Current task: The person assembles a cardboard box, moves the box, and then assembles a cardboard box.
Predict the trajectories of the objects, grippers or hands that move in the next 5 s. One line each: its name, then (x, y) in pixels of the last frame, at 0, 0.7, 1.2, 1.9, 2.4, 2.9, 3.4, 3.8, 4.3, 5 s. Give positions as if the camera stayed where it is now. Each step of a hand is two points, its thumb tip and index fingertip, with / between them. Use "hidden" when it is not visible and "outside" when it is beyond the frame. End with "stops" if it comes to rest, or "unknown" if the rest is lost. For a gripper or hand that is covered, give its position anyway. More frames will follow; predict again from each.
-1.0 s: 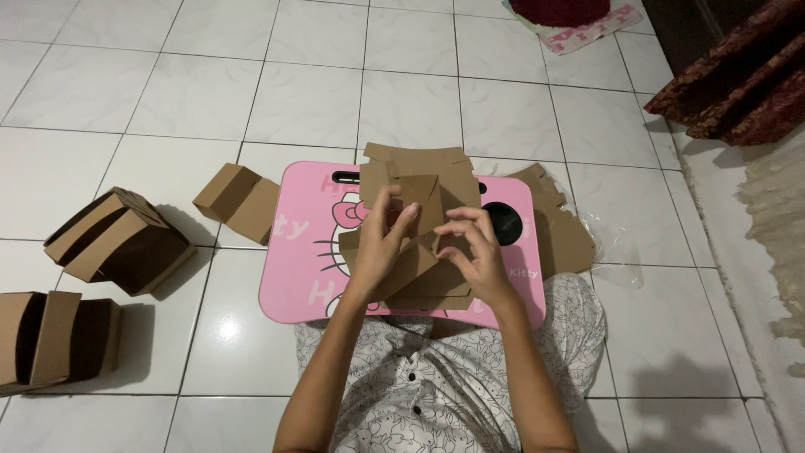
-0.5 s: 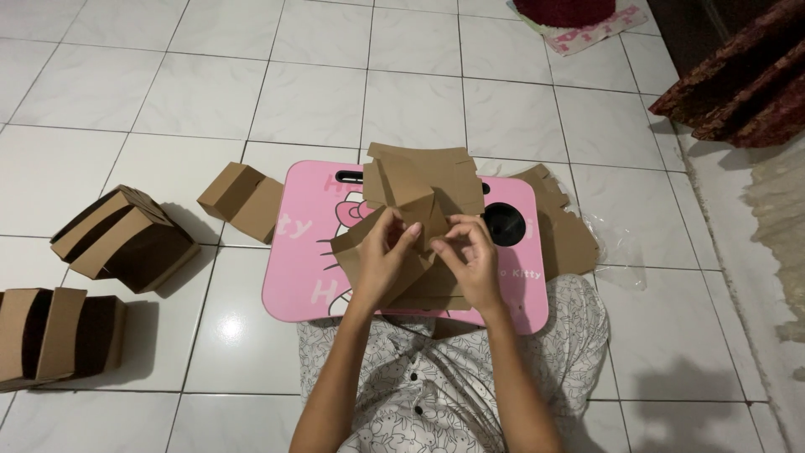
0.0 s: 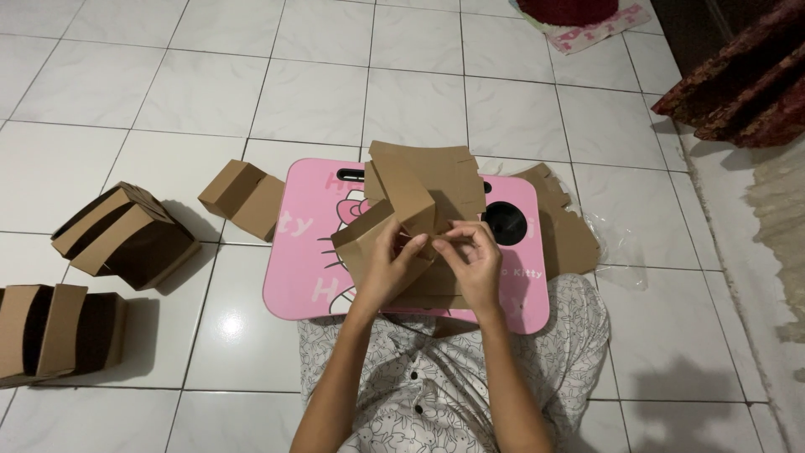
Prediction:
partly folded brown cardboard box: (405, 218) (401, 216) (406, 196) (421, 193) (423, 187) (416, 208) (417, 214) (419, 223) stops
left hand: (426, 239)/(421, 228) (430, 242)/(426, 235) (422, 247)/(429, 236) (411, 216)/(378, 184) (417, 230)/(411, 226) (414, 217)/(417, 204) (439, 237)/(439, 228) (438, 224)/(434, 223) (440, 222)/(439, 223) (433, 227)/(432, 225)
right hand: (434, 241)/(448, 237) (447, 235)/(452, 240) (446, 231)/(475, 196) (430, 240)/(478, 204) (435, 240)/(475, 204) (443, 242)/(459, 203) (447, 230)/(447, 213) (458, 227)/(439, 219) (464, 229)/(446, 226) (459, 237)/(444, 233)

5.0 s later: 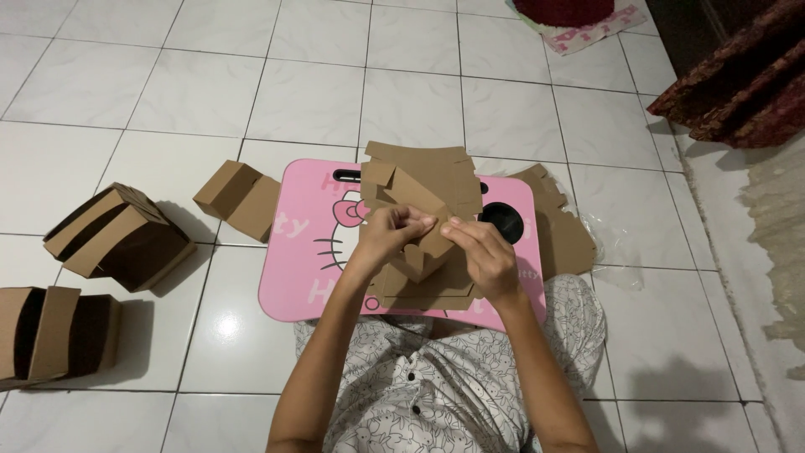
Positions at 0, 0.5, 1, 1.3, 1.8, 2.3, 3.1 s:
partly folded brown cardboard box: (418, 224) (417, 223) (417, 223) (418, 223) (418, 223) (423, 204) (422, 201)
left hand: (430, 225)/(429, 223) (429, 216)/(429, 220) (430, 219)/(430, 220) (432, 219)/(430, 219) (437, 222)/(437, 217) (430, 209)/(423, 184) (440, 225)/(439, 215)
right hand: (456, 235)/(441, 231) (456, 234)/(449, 230) (452, 235)/(440, 237) (451, 236)/(440, 235) (450, 235)/(440, 226) (430, 240)/(440, 228) (456, 231)/(468, 240)

